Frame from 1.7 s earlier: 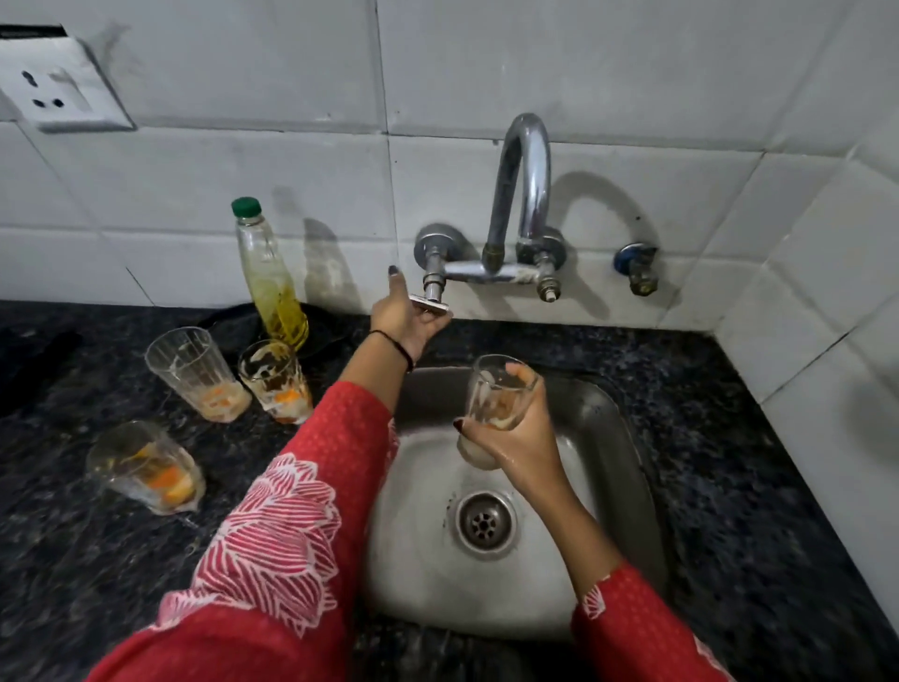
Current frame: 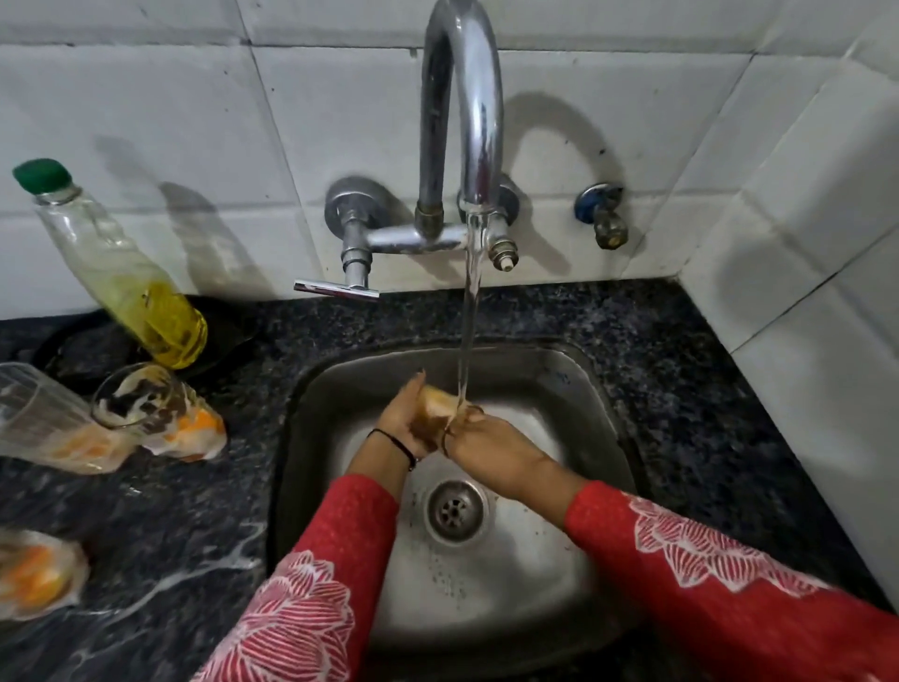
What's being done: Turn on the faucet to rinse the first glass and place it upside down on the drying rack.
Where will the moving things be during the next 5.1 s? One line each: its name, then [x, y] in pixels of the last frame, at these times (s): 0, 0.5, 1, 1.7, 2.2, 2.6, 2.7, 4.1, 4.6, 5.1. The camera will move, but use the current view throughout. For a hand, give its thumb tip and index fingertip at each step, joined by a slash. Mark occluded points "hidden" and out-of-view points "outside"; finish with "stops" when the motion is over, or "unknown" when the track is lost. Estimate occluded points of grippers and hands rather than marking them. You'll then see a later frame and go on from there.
clear drinking glass: [441, 415] [447, 419] [451, 425] [453, 410] [449, 402] [446, 410] [450, 403] [438, 431] [469, 431] [448, 427]
left hand: [424, 367]/[460, 401] [434, 373]/[459, 402] [433, 382]/[460, 411] [431, 376]/[467, 401] [419, 377]/[459, 395] [428, 377]/[469, 404] [433, 381]/[467, 400] [405, 400]/[464, 420] [446, 376]/[461, 382] [423, 421]/[467, 417]

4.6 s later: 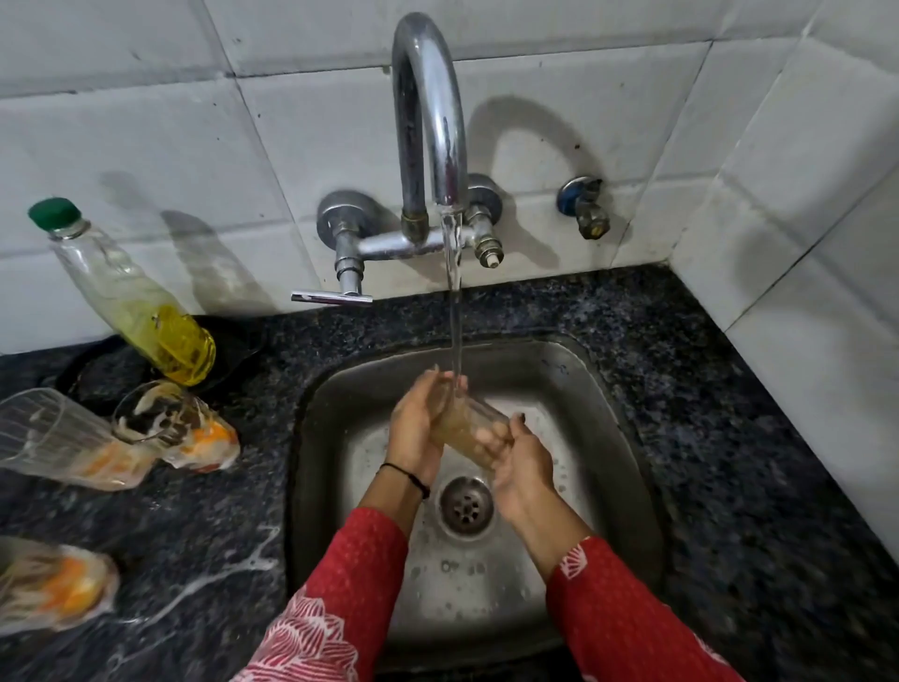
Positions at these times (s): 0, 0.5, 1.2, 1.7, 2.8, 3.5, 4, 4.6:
clear drinking glass: [471, 425] [448, 421] [453, 426] [453, 421] [444, 413] [447, 424] [454, 430] [457, 411]
left hand: [444, 373]/[459, 378] [424, 417]/[466, 411] [481, 424]/[473, 402] [489, 434]/[453, 373] [476, 422]/[438, 369] [476, 444]/[428, 375] [482, 437]/[475, 389] [476, 441]/[407, 372]
right hand: [512, 412]/[493, 424] [464, 373]/[466, 397] [444, 359]/[448, 390] [433, 363]/[444, 395] [418, 367]/[436, 398] [421, 381]/[436, 415] [437, 351]/[455, 388] [431, 403]/[441, 367]

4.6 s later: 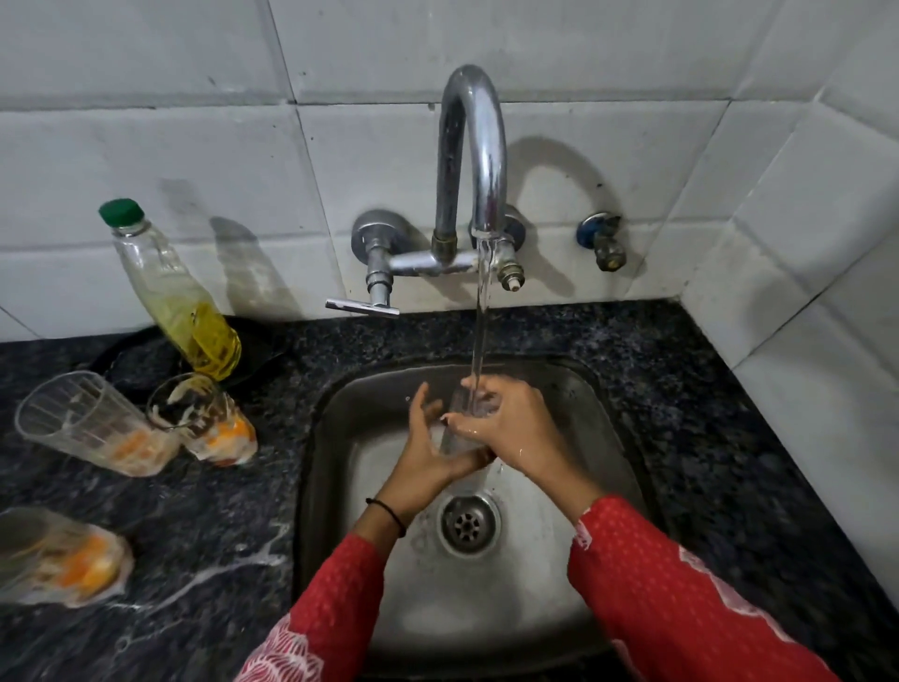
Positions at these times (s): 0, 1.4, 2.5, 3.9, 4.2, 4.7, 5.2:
clear drinking glass: [471, 425] [472, 417] [462, 422] [305, 452] outside outside outside
left hand: [487, 455]/[424, 384] [442, 415]/[472, 419] [489, 479]/[482, 419] [300, 476]/[258, 415] outside outside outside
right hand: [447, 415]/[459, 381] [452, 423]/[465, 368] [442, 414]/[450, 354] [372, 458]/[377, 409] outside outside outside

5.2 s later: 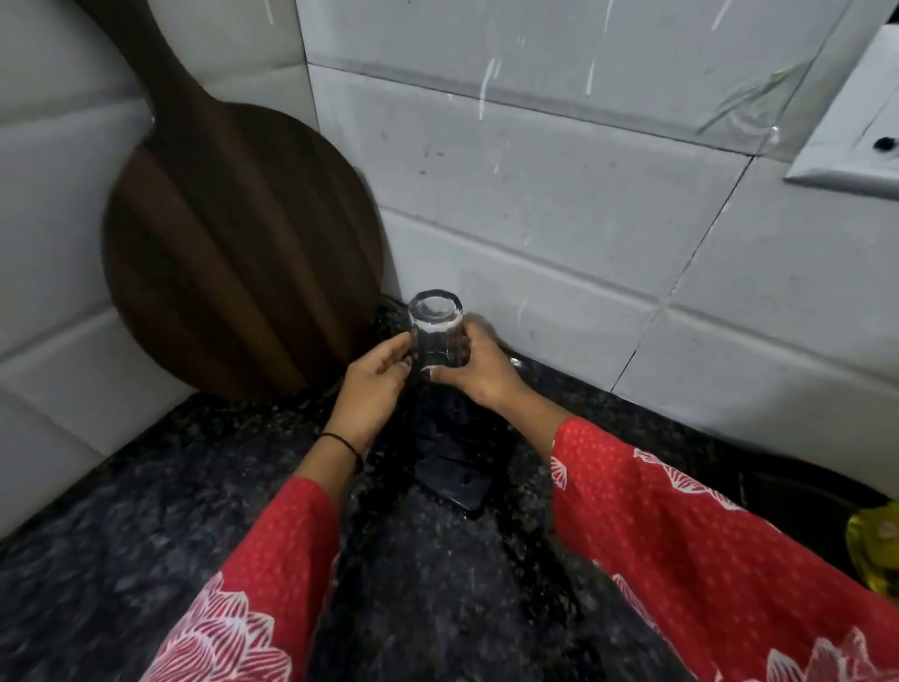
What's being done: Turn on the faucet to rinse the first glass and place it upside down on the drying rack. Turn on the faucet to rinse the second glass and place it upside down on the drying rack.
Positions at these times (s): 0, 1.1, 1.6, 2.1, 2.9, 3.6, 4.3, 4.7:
clear drinking glass: [437, 335] [662, 517] hidden hidden hidden hidden hidden hidden
left hand: [408, 364]/[413, 333] outside outside outside outside outside outside outside
right hand: [410, 374]/[439, 332] outside outside outside outside outside outside outside

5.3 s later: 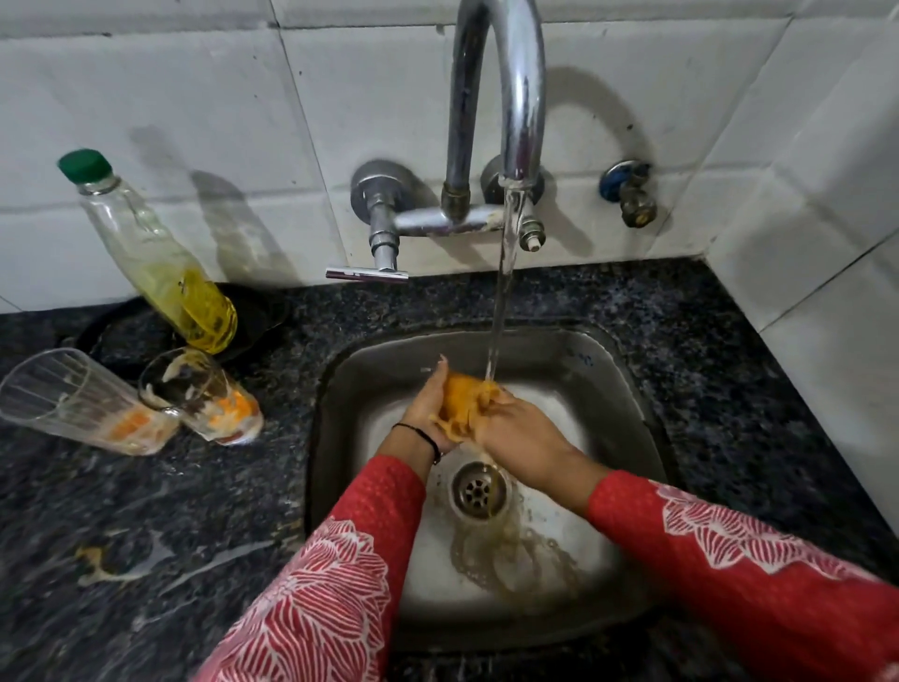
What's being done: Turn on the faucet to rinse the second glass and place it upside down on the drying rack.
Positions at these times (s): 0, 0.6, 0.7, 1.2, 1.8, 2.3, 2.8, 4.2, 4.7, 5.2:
clear drinking glass: [472, 404] [479, 390] [474, 397] [485, 398] [468, 406] [496, 405] [471, 410] [474, 375] [490, 395] [484, 394]
left hand: [453, 357]/[492, 393] [450, 365]/[490, 379] [450, 359]/[484, 379] [451, 358]/[485, 384] [444, 362]/[490, 396] [490, 357]/[476, 360] [474, 407]/[498, 419] [511, 404]/[472, 360] [512, 388]/[517, 369] [515, 391]/[514, 374]
right hand: [471, 429]/[458, 417] [466, 400]/[455, 388] [452, 401]/[442, 393] [451, 404]/[433, 403] [477, 430]/[465, 412] [539, 404]/[507, 403] [463, 349]/[464, 371] [455, 339]/[468, 369] [479, 330]/[478, 350] [466, 326]/[479, 358]

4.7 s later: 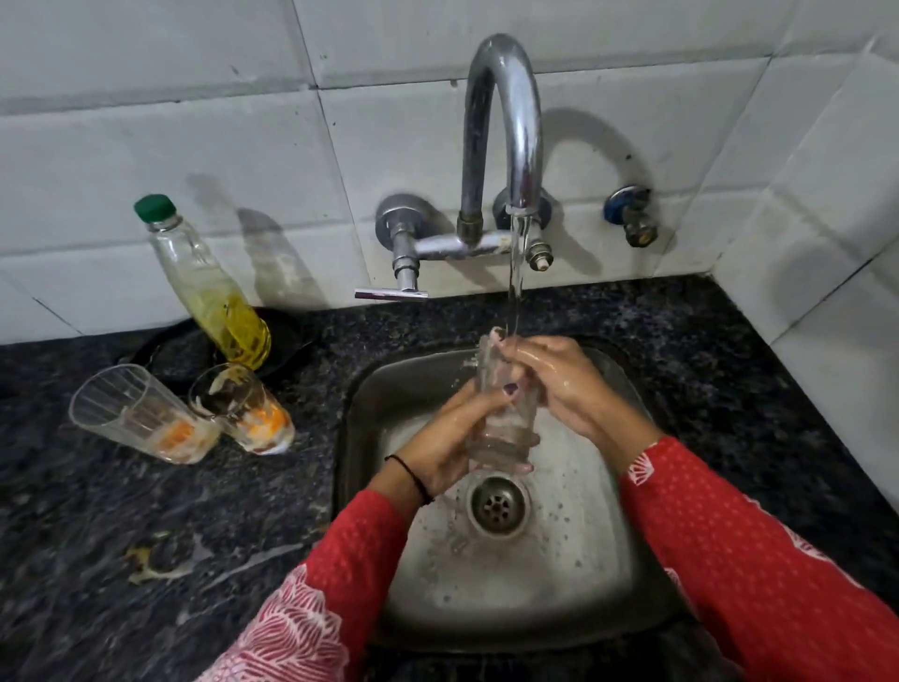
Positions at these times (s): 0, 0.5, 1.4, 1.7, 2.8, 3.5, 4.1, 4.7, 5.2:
clear drinking glass: [504, 402] [499, 402] [500, 394] [503, 389] [499, 375] [503, 378] [479, 518] [433, 519] [234, 471]
chrome faucet lever handle: [391, 294] [391, 294] [391, 294] [391, 294] [391, 294] [408, 272] [405, 279] stops
left hand: [524, 394]/[530, 378] [528, 398]/[527, 383] [536, 435]/[503, 387] [477, 415]/[488, 391] [421, 339]/[409, 319] [400, 264]/[403, 262] [456, 492]/[473, 493] [448, 556]/[402, 498] [232, 520]/[196, 427]
right hand: [493, 342]/[493, 361] [481, 339]/[494, 368] [474, 407]/[498, 336] [475, 385]/[512, 327] [478, 348]/[489, 319] [473, 342]/[494, 323] [484, 455]/[478, 476] [472, 478]/[463, 499] [281, 504]/[239, 417]

